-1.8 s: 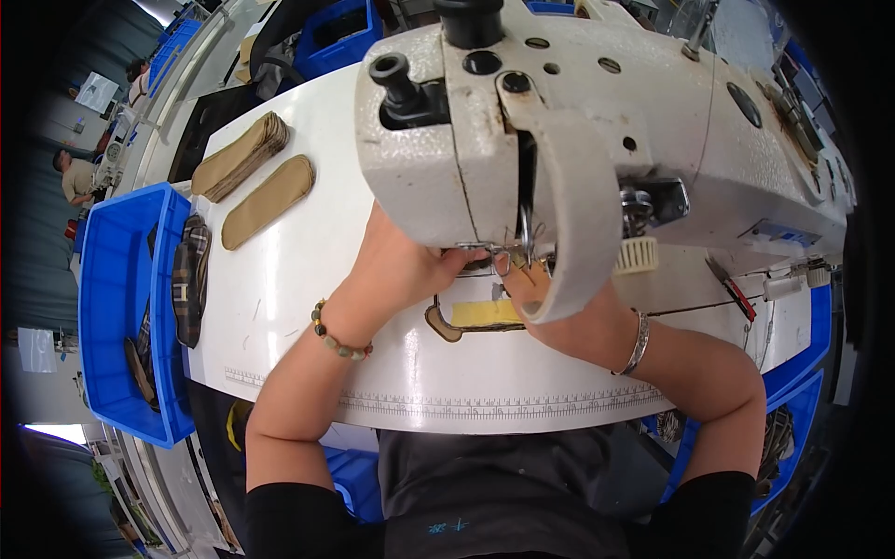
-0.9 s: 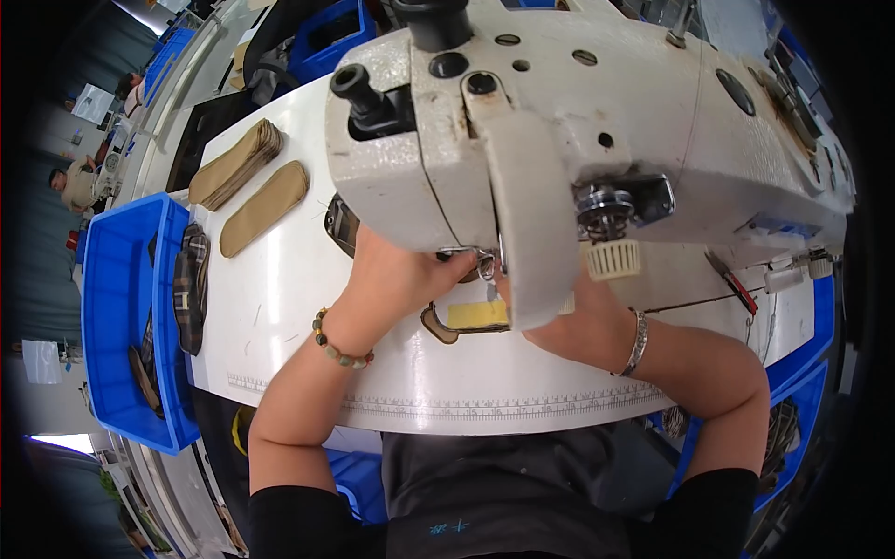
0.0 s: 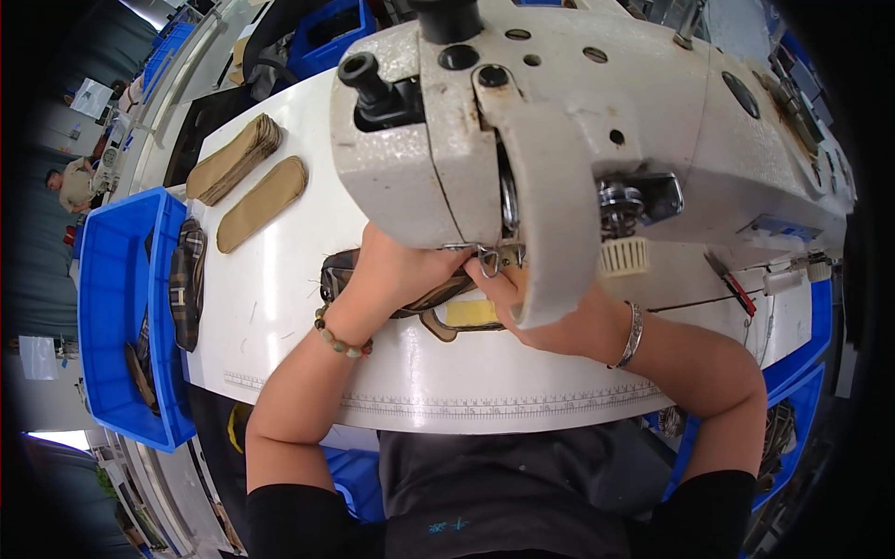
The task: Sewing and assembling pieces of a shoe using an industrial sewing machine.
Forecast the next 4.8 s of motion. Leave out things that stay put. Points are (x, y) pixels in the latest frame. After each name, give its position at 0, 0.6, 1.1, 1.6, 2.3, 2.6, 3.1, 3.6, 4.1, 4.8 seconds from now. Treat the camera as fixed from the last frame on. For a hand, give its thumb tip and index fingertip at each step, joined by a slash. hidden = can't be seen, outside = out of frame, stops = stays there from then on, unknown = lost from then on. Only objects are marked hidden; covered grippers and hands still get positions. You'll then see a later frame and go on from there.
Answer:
left hand: (473, 250)/(473, 218) (436, 279)/(449, 259) (451, 287)/(453, 267) (459, 291)/(477, 271) (455, 296)/(478, 271) (454, 293)/(479, 269) (451, 291)/(470, 272) (448, 285)/(472, 267) (439, 292)/(461, 279) (441, 294)/(468, 277)
right hand: (496, 287)/(481, 275) (493, 291)/(484, 281) (500, 299)/(477, 287) (513, 311)/(503, 304) (508, 331)/(496, 309) (503, 333)/(496, 314) (508, 333)/(504, 328) (500, 321)/(500, 312) (499, 322)/(490, 304) (497, 324)/(497, 315)

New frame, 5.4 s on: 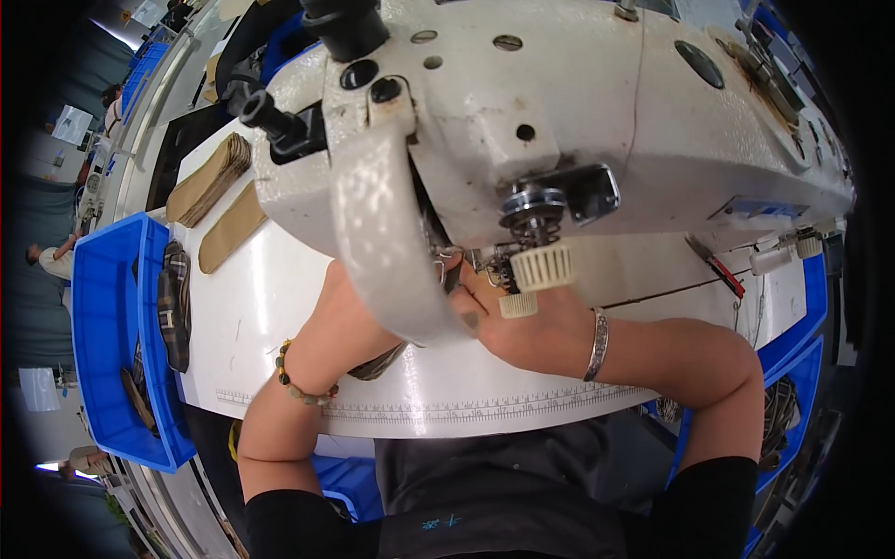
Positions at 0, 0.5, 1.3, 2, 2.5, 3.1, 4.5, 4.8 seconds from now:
plaid fabric shoe piece with tan lining: (399, 328) (406, 340) (424, 354) (420, 343) (427, 342) (429, 345) (439, 350) (444, 352)
left hand: (428, 291)/(431, 277) (430, 291)/(438, 276) (415, 295)/(435, 279) (433, 327)/(444, 319) (416, 294)/(396, 318) (424, 289)/(438, 275) (432, 312)/(446, 295) (449, 324)/(466, 297)
right hand: (481, 316)/(465, 292) (468, 304)/(470, 301) (476, 312)/(461, 298) (471, 300)/(465, 296) (479, 309)/(465, 289) (477, 305)/(467, 295) (480, 375)/(481, 357) (486, 382)/(493, 362)

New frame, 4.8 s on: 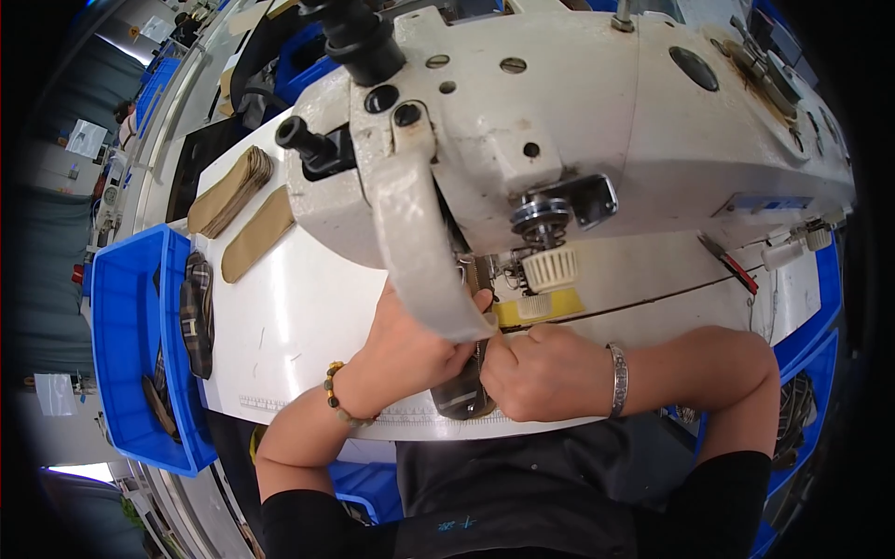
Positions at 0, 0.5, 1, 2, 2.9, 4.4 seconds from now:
plaid fabric shoe piece with tan lining: (464, 356) (466, 343) (465, 334) (452, 293) (434, 290) (471, 290)
left hand: (469, 328)/(485, 302) (463, 312)/(472, 296) (464, 333)/(481, 306) (446, 337)/(450, 313) (460, 359)/(449, 341) (480, 338)/(485, 328)
right hand: (506, 384)/(513, 365) (508, 361)/(515, 350) (509, 367)/(508, 343) (502, 352)/(506, 340) (489, 332)/(486, 310) (516, 370)/(514, 355)

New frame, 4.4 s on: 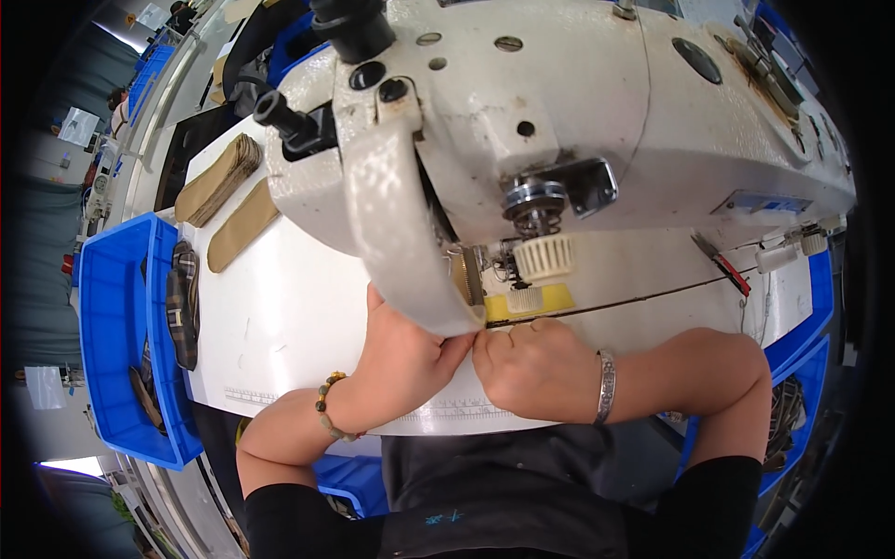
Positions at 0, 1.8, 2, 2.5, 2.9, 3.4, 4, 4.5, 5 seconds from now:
plaid fabric shoe piece with tan lining: (459, 282) hidden hidden (453, 269) (406, 276) (390, 265) (370, 253) (439, 280) (377, 251)
left hand: (467, 332)/(472, 321) (454, 292)/(459, 274) (453, 299)/(461, 281) (459, 281)/(445, 284) (437, 281)/(429, 270) (428, 291)/(442, 275) (437, 290)/(440, 276) (439, 297)/(442, 274) (425, 288)/(440, 263)
right hand: (504, 365)/(501, 350) (489, 333)/(497, 331) (489, 334)/(498, 334) (493, 313)/(492, 302) (497, 318)/(491, 308) (495, 320)/(498, 316) (486, 302)/(504, 291) (496, 292)/(504, 289) (501, 292)/(508, 285)

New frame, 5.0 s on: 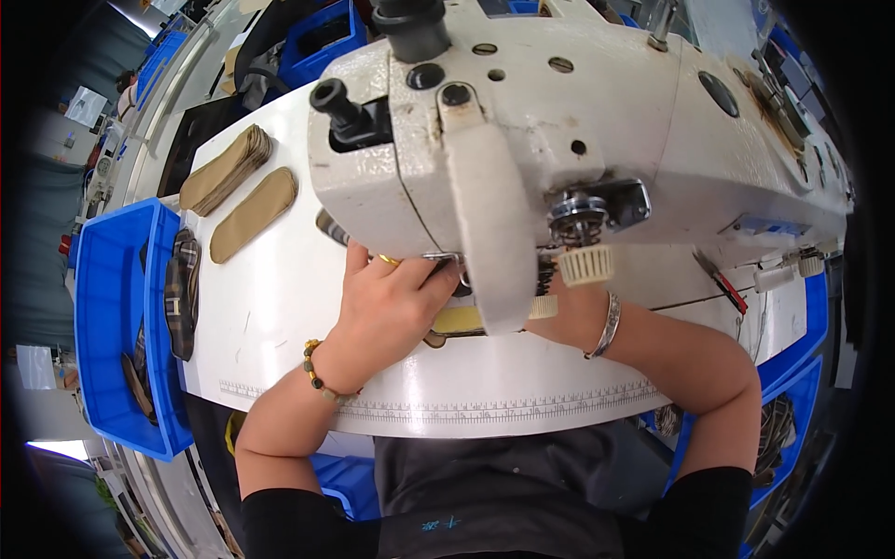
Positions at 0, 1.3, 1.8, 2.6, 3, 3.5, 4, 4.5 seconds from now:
plaid fabric shoe piece with tan lining: (385, 252) (387, 230) (379, 230) (370, 263) (395, 268) (370, 267) (358, 263) (356, 254)
left hand: (431, 291)/(447, 268) (444, 279)/(459, 260) (443, 289)/(464, 266) (430, 289)/(445, 277) (446, 288)/(461, 269) (453, 292)/(458, 273) (444, 292)/(454, 284) (435, 274)/(452, 261)
right hand: (504, 299)/(512, 293) (490, 280)/(486, 266) (510, 305)/(495, 287) (512, 319)/(524, 318) (499, 331)/(508, 328) (498, 304)/(487, 291) (507, 330)/(518, 327) (505, 325)/(517, 324)

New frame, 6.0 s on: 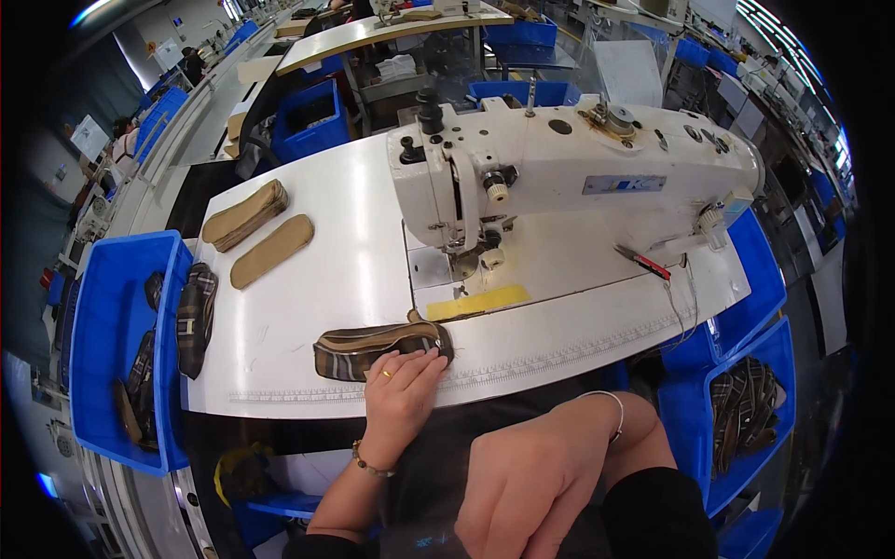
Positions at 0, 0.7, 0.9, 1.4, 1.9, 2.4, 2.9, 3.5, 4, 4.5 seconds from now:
plaid fabric shoe piece with tan lining: (380, 351) (411, 376) (481, 387) (750, 413) hidden hidden hidden hidden hidden hidden
thin stack of tan sole pieces: (271, 250) (271, 250) (271, 250) (271, 250) (269, 253) (274, 249) (277, 268) (260, 218) stops
left hand: (439, 371)/(440, 358) (462, 407)/(470, 402) (504, 449)/(512, 448) (325, 341)/(322, 325) (281, 253)/(281, 246) (284, 245)/(275, 251) (270, 275)/(276, 246) (286, 222)/(272, 202) (276, 226)/(267, 221) (271, 222)/(265, 224)
right hand: outside (466, 362)/(465, 324) (518, 411)/(506, 361) (754, 423)/(765, 411) (551, 333)/(537, 326) (468, 350)/(444, 349) (463, 345)/(444, 343) (464, 350)/(444, 349) (459, 355)/(442, 354) (456, 355)/(441, 355)

